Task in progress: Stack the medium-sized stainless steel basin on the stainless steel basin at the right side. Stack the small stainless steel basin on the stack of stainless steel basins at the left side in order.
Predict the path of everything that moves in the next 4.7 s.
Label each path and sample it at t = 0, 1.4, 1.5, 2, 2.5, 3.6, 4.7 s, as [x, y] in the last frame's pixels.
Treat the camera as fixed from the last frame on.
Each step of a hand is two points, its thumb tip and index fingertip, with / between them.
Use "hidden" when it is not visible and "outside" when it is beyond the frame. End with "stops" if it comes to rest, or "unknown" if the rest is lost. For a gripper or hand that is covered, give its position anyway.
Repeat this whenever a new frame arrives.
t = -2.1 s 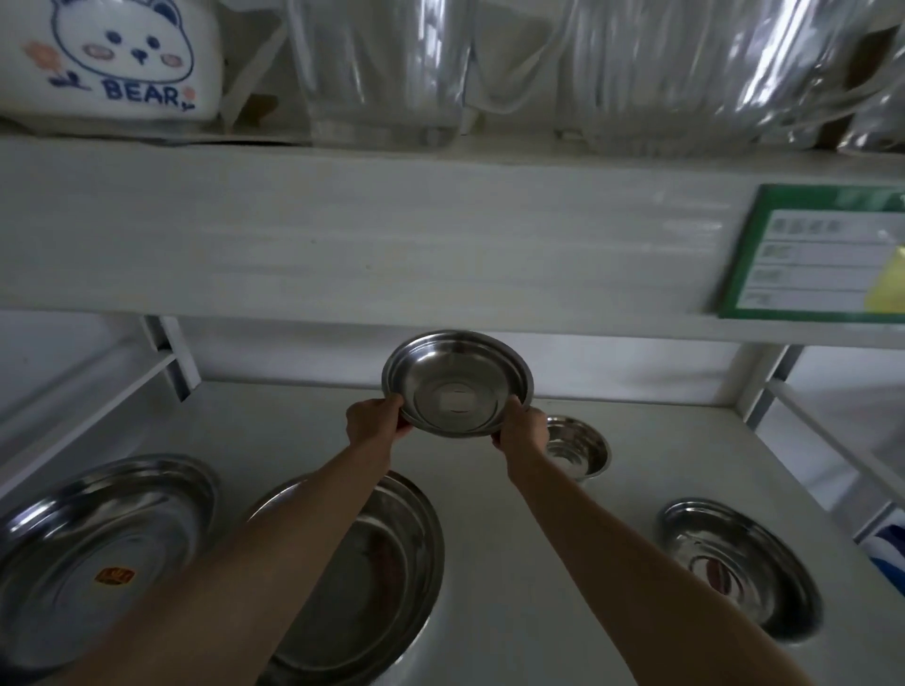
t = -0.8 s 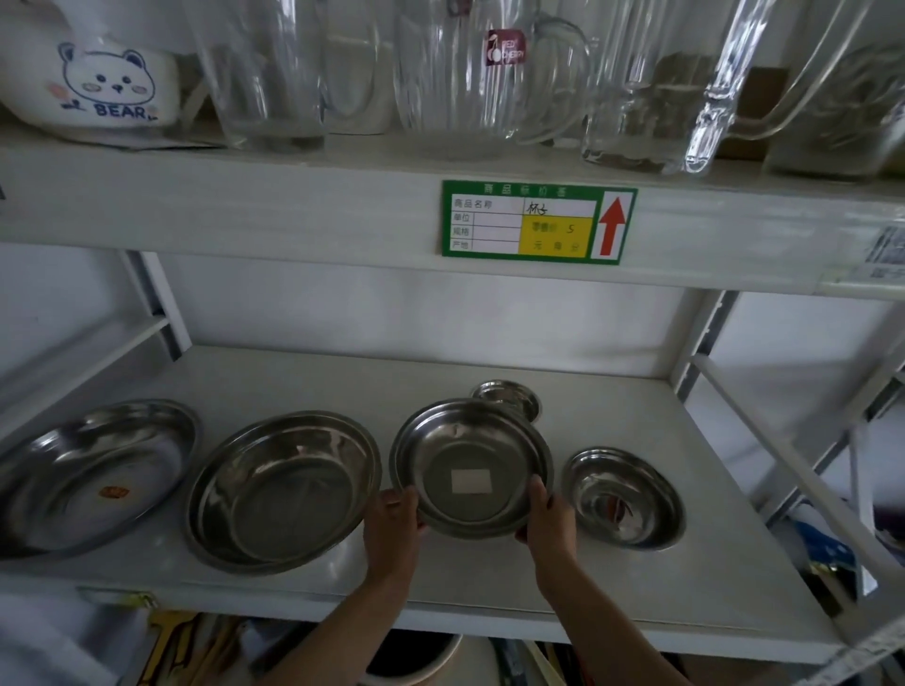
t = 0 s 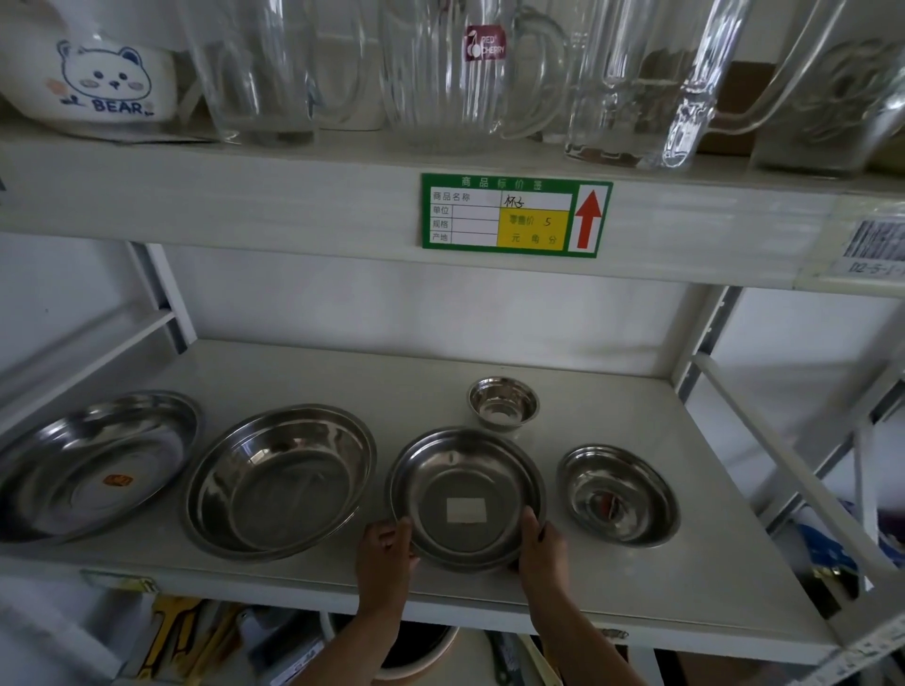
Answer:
small steel basin with red sticker: [618, 495] [618, 495] [618, 495] [618, 495] [618, 495] [618, 497] [583, 510]
left hand: [409, 521]/[411, 527] [554, 581]/[559, 601] [576, 574]/[582, 600] [601, 536]/[611, 558] [600, 523]/[609, 539] [598, 523]/[595, 527] [586, 532]/[582, 529]
right hand: [525, 512]/[512, 537] [624, 544]/[603, 566] [642, 546]/[620, 568] [701, 539]/[678, 557] [708, 517]/[687, 537] [705, 438]/[692, 463] [528, 408]/[534, 418]

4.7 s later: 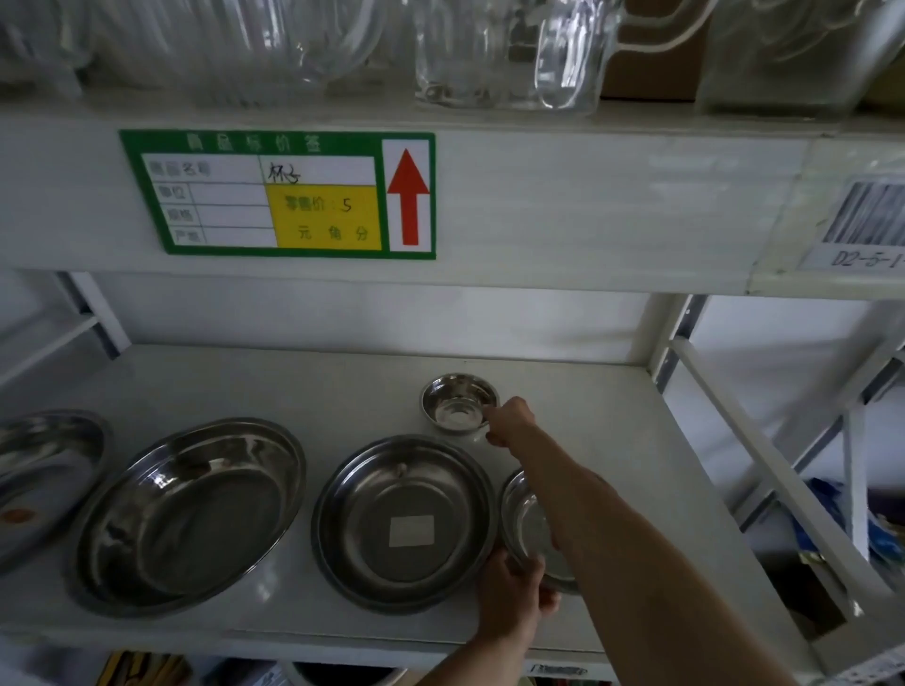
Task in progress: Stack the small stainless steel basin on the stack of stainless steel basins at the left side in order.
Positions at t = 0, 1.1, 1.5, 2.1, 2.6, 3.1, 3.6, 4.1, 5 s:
small steel basin with red sticker: [537, 529] [539, 530] [547, 528] [556, 509] stops
smallest steel bowl: [460, 403] [463, 398] [474, 387] [548, 388] [662, 448] [723, 530] [738, 569] [747, 577] [747, 577]
left hand: [541, 555]/[536, 552] [544, 556]/[539, 553] [546, 552]/[538, 558] [547, 556]/[544, 573] [551, 571]/[544, 582] [555, 581]/[546, 584] [545, 588]/[534, 592] [560, 594]/[555, 610] [497, 464]/[515, 489]
right hand: [485, 410]/[492, 421] [474, 415]/[481, 419] [491, 405]/[492, 407] [563, 405]/[560, 409] [668, 473]/[664, 470] [725, 554]/[721, 549] [735, 581]/[738, 585] [763, 587]/[769, 599] [602, 457]/[604, 489]

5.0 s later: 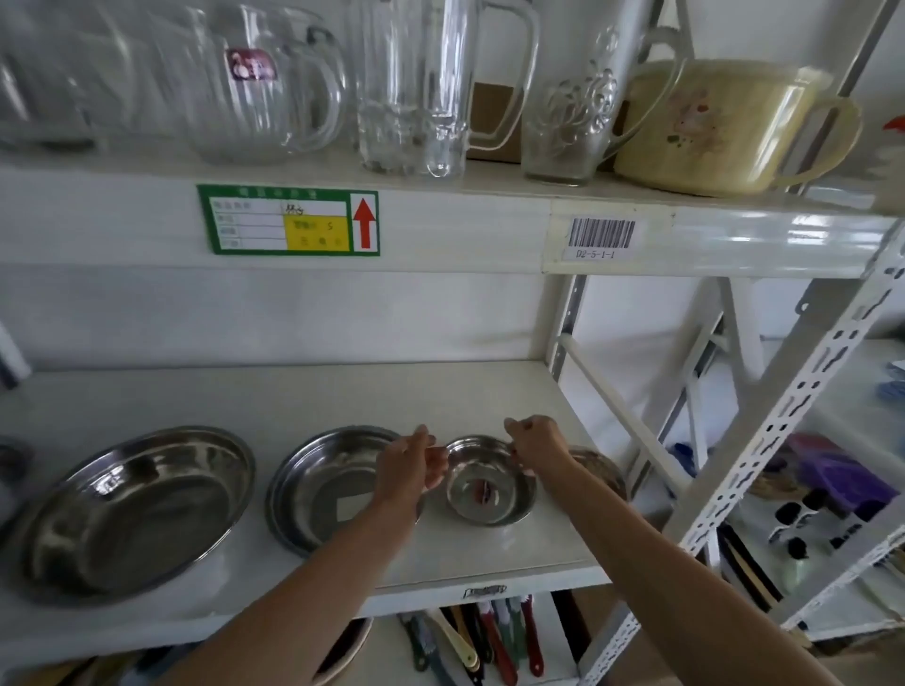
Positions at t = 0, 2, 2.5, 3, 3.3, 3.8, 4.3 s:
large deep steel basin: [139, 513] [170, 513] [125, 492] outside outside outside outside
right hand: [505, 418]/[507, 441] [234, 432]/[252, 440] [207, 410]/[218, 416] [94, 376]/[121, 380] [12, 390]/[55, 383] outside/[14, 435] [0, 445]/[4, 449]

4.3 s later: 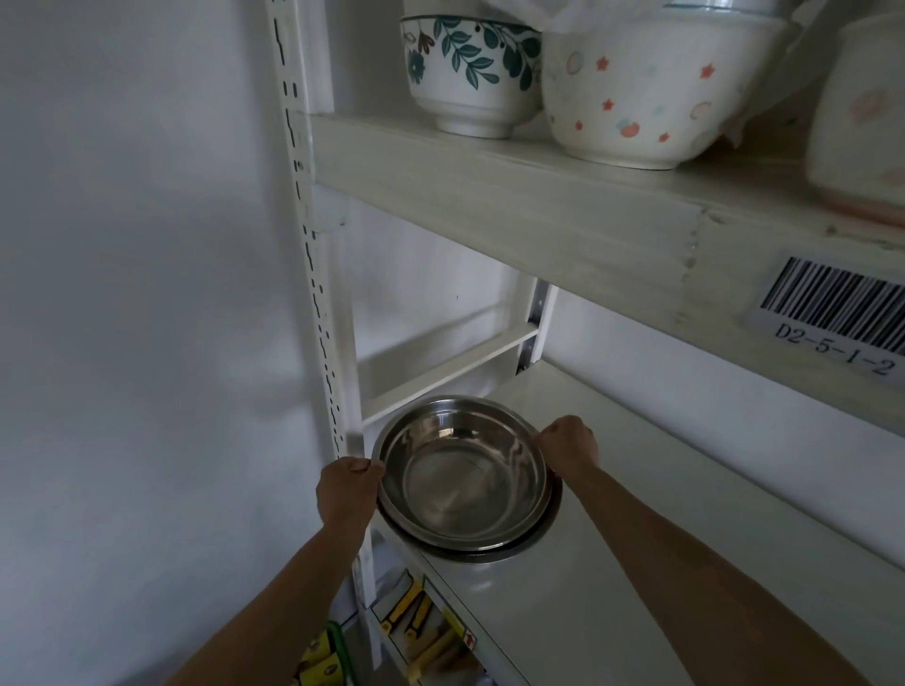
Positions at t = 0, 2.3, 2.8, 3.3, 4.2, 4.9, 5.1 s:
wide shallow steel basin with orange sticker: [468, 498] [568, 560] [614, 614] [619, 641] [637, 665] stops
large deep steel basin: [462, 472] [563, 534] [609, 585] [617, 610] [628, 629] stops
left hand: [379, 464]/[384, 475] [481, 475]/[483, 479] [531, 494]/[529, 505] [537, 508]/[531, 518] outside outside outside
right hand: [542, 444]/[545, 452] [669, 540]/[667, 557] [740, 633]/[728, 646] [753, 673]/[732, 674] outside outside outside

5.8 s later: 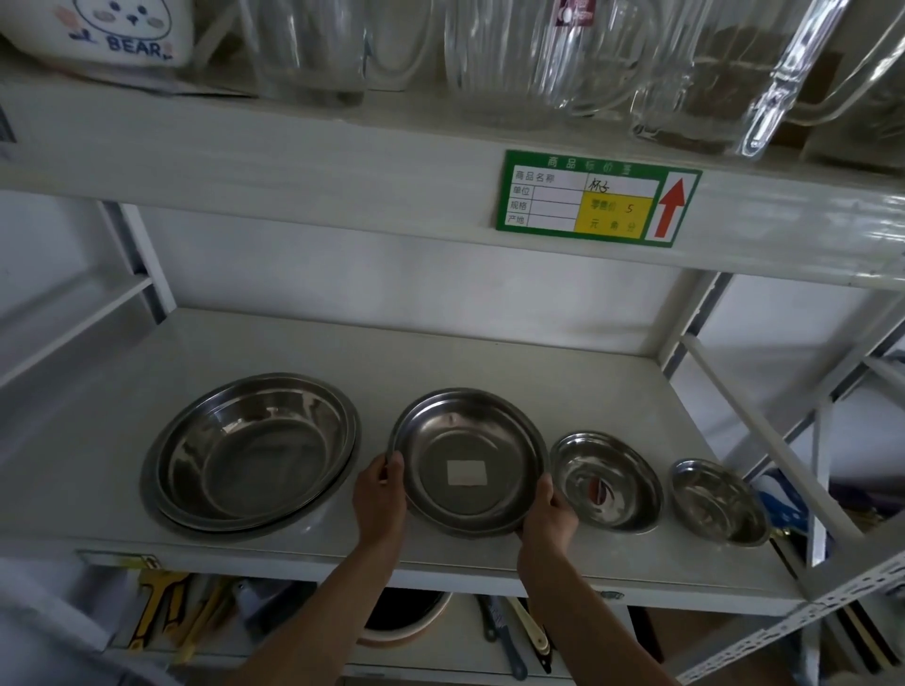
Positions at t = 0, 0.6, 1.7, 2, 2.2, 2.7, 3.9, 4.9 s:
wide shallow steel basin with orange sticker: [247, 463] [247, 463] [247, 463] [247, 463] [247, 463] [247, 463] [258, 464] [389, 461]
large deep steel basin: [256, 451] [256, 451] [256, 451] [256, 451] [256, 451] [256, 451] [264, 451] [392, 449]
medium steel basin with white label: [468, 461] [397, 402] [252, 438] [257, 444] [258, 445] [255, 449] [268, 448] [393, 447]
left hand: [398, 454]/[412, 474] [316, 405]/[335, 421] [156, 451]/[161, 455] [167, 459]/[167, 460] [172, 462]/[174, 469] [171, 471]/[162, 467] [187, 456]/[186, 456] [323, 435]/[322, 434]
right hand: [542, 477]/[522, 485] [480, 407]/[462, 431] [336, 424]/[332, 446] [335, 433]/[331, 439] [336, 433]/[337, 438] [341, 434]/[349, 434] [351, 432]/[344, 445] [469, 445]/[460, 460]

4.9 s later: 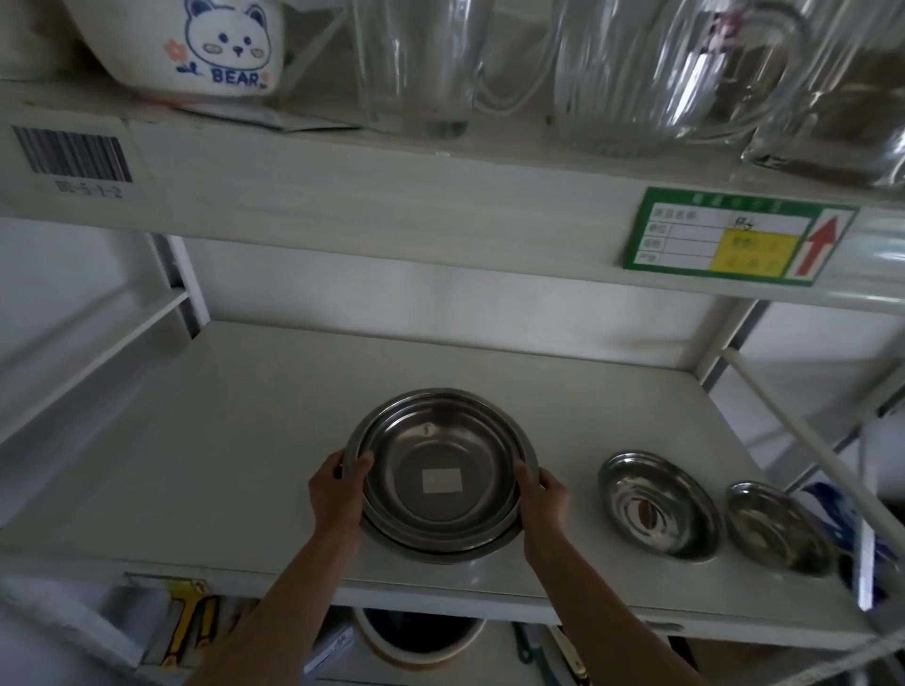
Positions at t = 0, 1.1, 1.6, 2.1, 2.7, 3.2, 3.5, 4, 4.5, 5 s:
small steel basin with red sticker: [659, 506] [659, 506] [659, 506] [659, 506] [663, 502] [662, 500] [663, 485] [625, 439] [537, 410] [458, 422]
smallest steel bowl: [779, 528] [779, 528] [779, 528] [779, 528] [766, 525] [764, 527] [768, 525] [722, 472] [651, 427] [574, 402]
left hand: [370, 456]/[367, 454] [424, 419]/[414, 412] [608, 464]/[594, 454] [637, 523]/[601, 524] [630, 524]/[622, 527] [629, 523]/[623, 521] [628, 509]/[620, 505] [593, 464]/[580, 464] [511, 435]/[500, 433] [425, 444]/[431, 443]
right hand: [516, 466]/[508, 481] [564, 431]/[569, 431] [685, 445]/[679, 449] [828, 554]/[840, 570] [798, 548]/[787, 568] [798, 560]/[781, 568] [810, 560]/[793, 563] [758, 507]/[743, 502] [684, 452]/[668, 455] [605, 421]/[590, 428]

